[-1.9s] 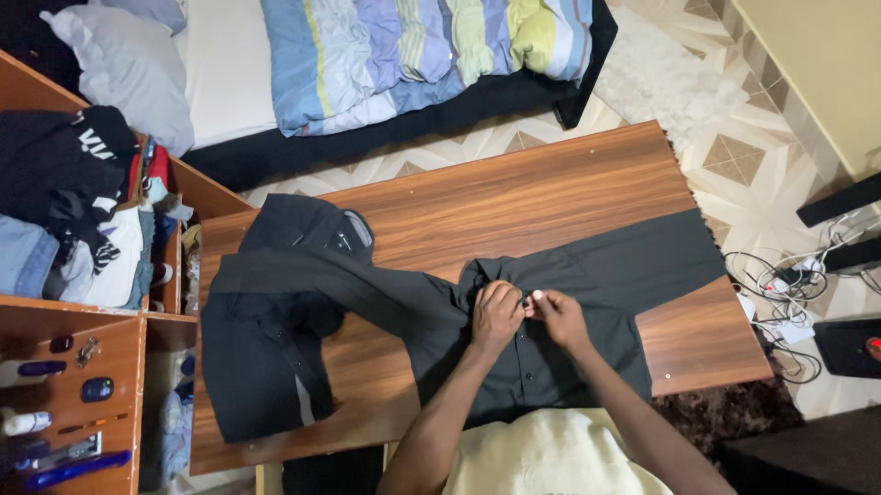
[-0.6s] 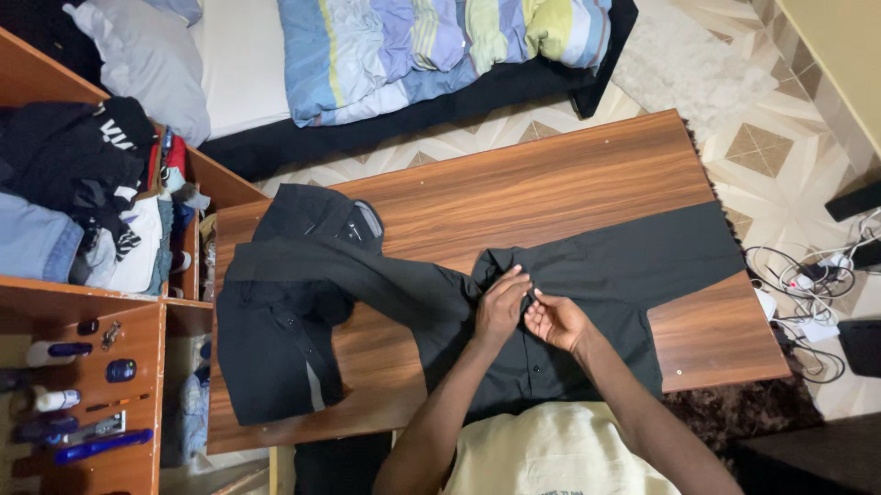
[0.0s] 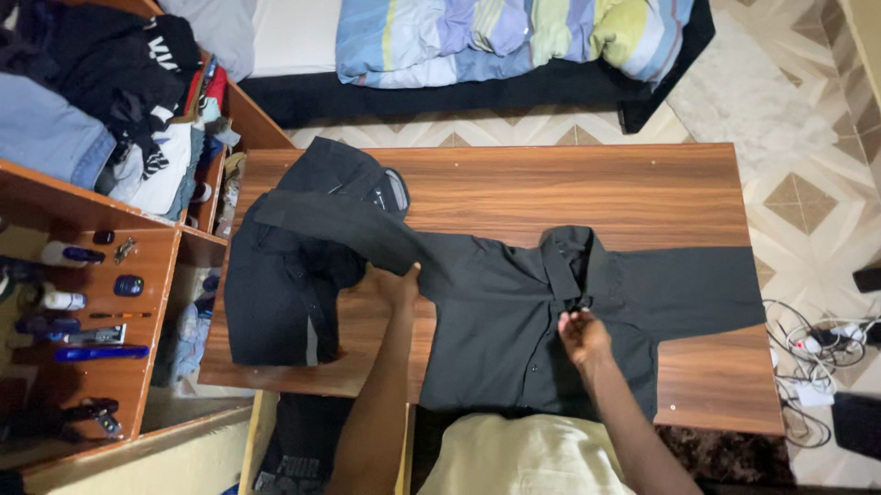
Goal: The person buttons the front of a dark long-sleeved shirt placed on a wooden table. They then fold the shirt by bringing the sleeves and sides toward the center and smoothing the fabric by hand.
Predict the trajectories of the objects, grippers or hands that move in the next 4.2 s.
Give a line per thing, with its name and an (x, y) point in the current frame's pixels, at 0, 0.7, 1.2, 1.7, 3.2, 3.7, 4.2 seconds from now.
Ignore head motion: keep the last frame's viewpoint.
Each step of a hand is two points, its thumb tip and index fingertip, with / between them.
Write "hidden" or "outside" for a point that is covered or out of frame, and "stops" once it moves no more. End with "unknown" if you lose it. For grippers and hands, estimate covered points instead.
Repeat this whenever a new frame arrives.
dark long-sleeved button-up shirt: (534, 341) (567, 342) (533, 307) (623, 131) outside (631, 155) (564, 270)
left hand: (420, 262)/(377, 255) (513, 377)/(479, 314) (459, 286)/(453, 285) (467, 294)/(452, 254) outside (439, 212)/(451, 188) (441, 338)/(439, 326)
right hand: (573, 307)/(574, 305) (628, 298)/(588, 293) (596, 113)/(581, 92) outside outside (827, 218)/(843, 193) (697, 380)/(692, 381)

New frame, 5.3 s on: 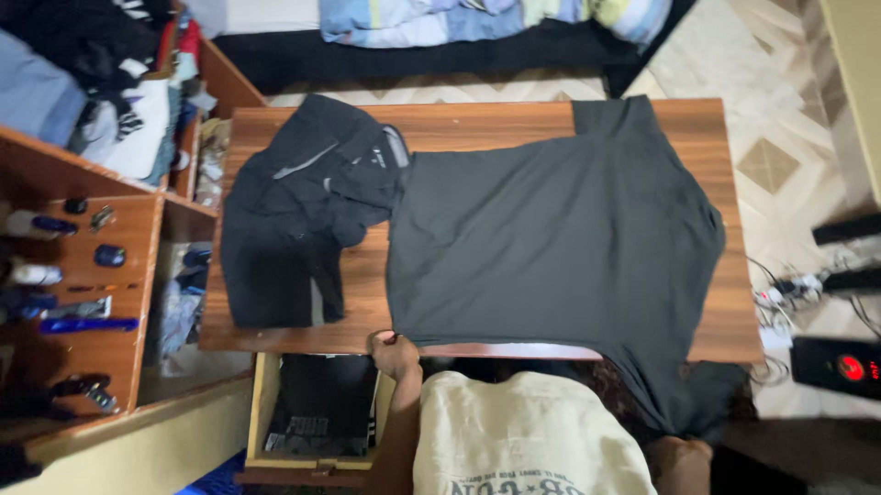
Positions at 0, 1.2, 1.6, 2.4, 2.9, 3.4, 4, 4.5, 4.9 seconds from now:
dark long-sleeved button-up shirt: (551, 247) (538, 259) (550, 262) (561, 257) (561, 246) (561, 229) (554, 213) stops
left hand: (397, 337)/(392, 334) (413, 337)/(405, 335) (450, 356)/(427, 341) (494, 333)/(464, 313) (478, 341)/(427, 333) (472, 208)/(446, 188) (461, 177)/(437, 154) (404, 206)/(376, 198) (404, 202)/(373, 200)
right hand: (676, 435)/(683, 444) (627, 289)/(629, 255) (645, 278)/(676, 249) (697, 274)/(707, 279) (725, 282)/(743, 274) (578, 304)/(628, 254) (569, 293)/(619, 246) (518, 346)/(518, 298) (519, 344)/(496, 324)

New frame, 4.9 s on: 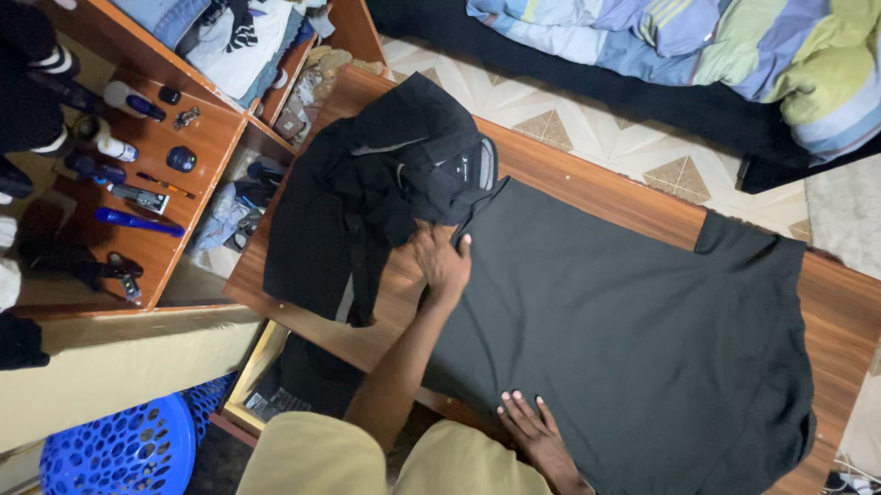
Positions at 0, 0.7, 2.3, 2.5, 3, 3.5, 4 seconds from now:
dark long-sleeved button-up shirt: (619, 337) (631, 354) (616, 343) (605, 343) (603, 353) (579, 346) (580, 348)
left hand: (466, 238)/(434, 222) (487, 307)/(486, 291) (494, 217)/(485, 197) (536, 235)/(526, 196) (541, 231)/(531, 192) stops
right hand: (515, 438)/(501, 408) (518, 449)/(496, 422) (511, 453)/(487, 419) (512, 468)/(490, 427) (690, 400)/(695, 391) (706, 409)/(728, 386) (818, 447)/(833, 448)

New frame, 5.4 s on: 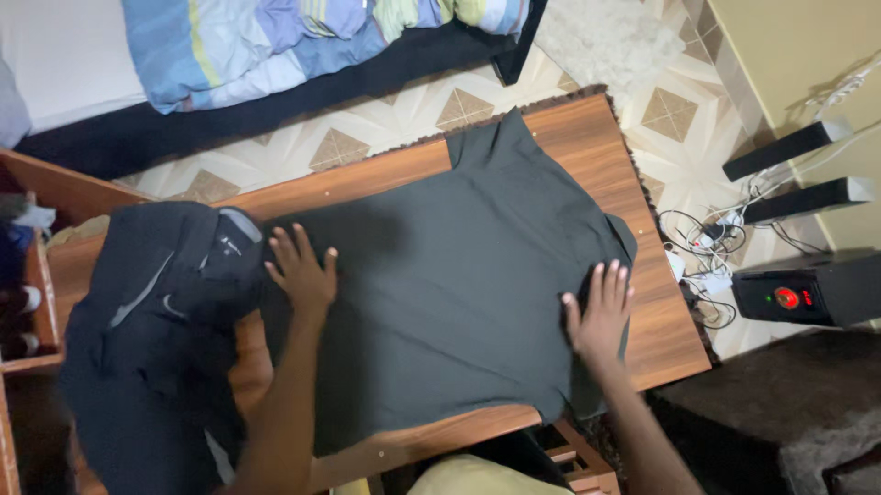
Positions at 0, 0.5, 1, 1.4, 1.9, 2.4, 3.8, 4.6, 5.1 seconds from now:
dark long-sleeved button-up shirt: (447, 296) (467, 313) (467, 301) (456, 313) (441, 294) (445, 294) (446, 286) (444, 287) (460, 286)
left hand: (334, 249)/(296, 224) (370, 428)/(326, 426) (337, 436)/(324, 444) (316, 435)/(295, 440) (392, 338)/(358, 309) (383, 290)/(353, 261) (325, 342)/(283, 332) (357, 399)/(318, 387) (356, 422)/(312, 425)
right hand: (566, 296)/(602, 266) (558, 401)/(591, 361) (553, 412)/(544, 396) (528, 416)/(533, 391) (460, 398)/(479, 337) (458, 403)/(474, 338) (468, 390)/(485, 326) (559, 339)/(595, 309) (586, 384)/(586, 373)

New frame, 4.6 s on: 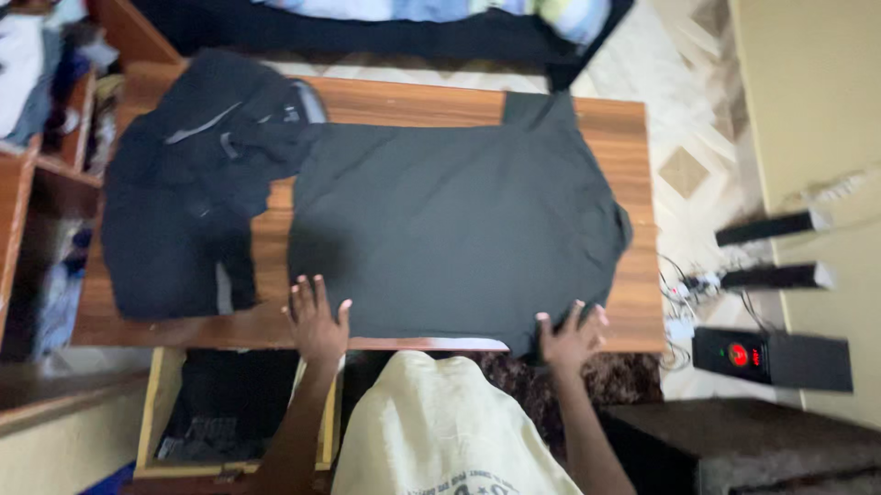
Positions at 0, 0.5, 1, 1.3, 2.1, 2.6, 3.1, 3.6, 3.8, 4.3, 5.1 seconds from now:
dark long-sleeved button-up shirt: (457, 231) (472, 236) (476, 249) (482, 224) (471, 207) (470, 207) (471, 207) (467, 234) (462, 229) (470, 223) (469, 220)
left hand: (346, 301)/(315, 277) (336, 325)/(296, 310) (317, 324)/(315, 328) (313, 235)/(300, 234) (320, 268)/(307, 268) (313, 264)/(302, 266) (299, 263)/(292, 260) (287, 282)/(279, 277) (305, 257)/(284, 243) (321, 224)/(314, 215) (342, 258)/(306, 232)
right hand: (542, 317)/(582, 300) (554, 365)/(555, 359) (591, 402)/(589, 389) (670, 258)/(669, 262) (575, 263)/(576, 270) (595, 249)/(609, 246) (598, 286)/(609, 287) (598, 323)/(605, 325) (570, 312)/(594, 294) (466, 333)/(484, 289) (462, 337)/(480, 292)

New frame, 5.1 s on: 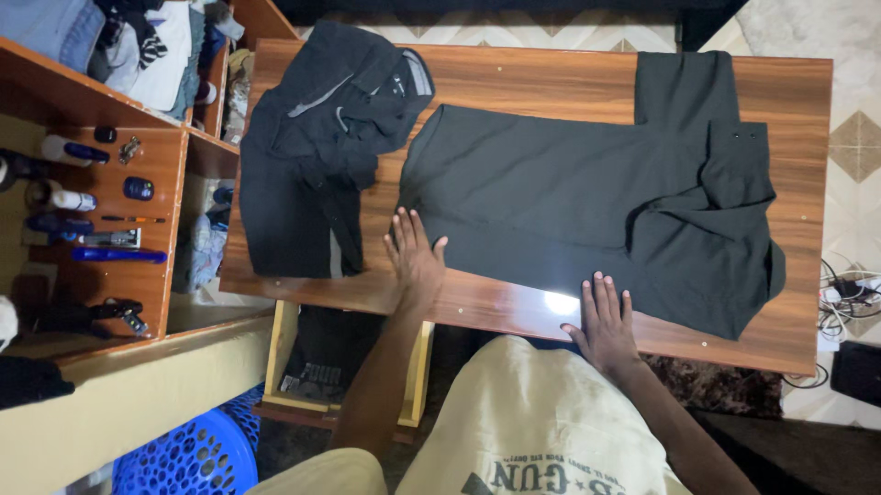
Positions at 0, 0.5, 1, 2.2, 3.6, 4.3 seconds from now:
dark long-sleeved button-up shirt: (585, 206) (573, 208) (589, 213) (608, 209) (596, 215) (595, 208)
left hand: (448, 236)/(416, 208) (514, 253)/(492, 215) (511, 259)/(492, 223) (582, 275)/(596, 273) (444, 239)/(426, 239) (429, 207)/(419, 195)
right hand: (564, 327)/(588, 283) (577, 322)/(610, 280) (711, 323)/(769, 316) (611, 248)/(610, 239) (677, 271)/(688, 261) (677, 225)/(680, 218)

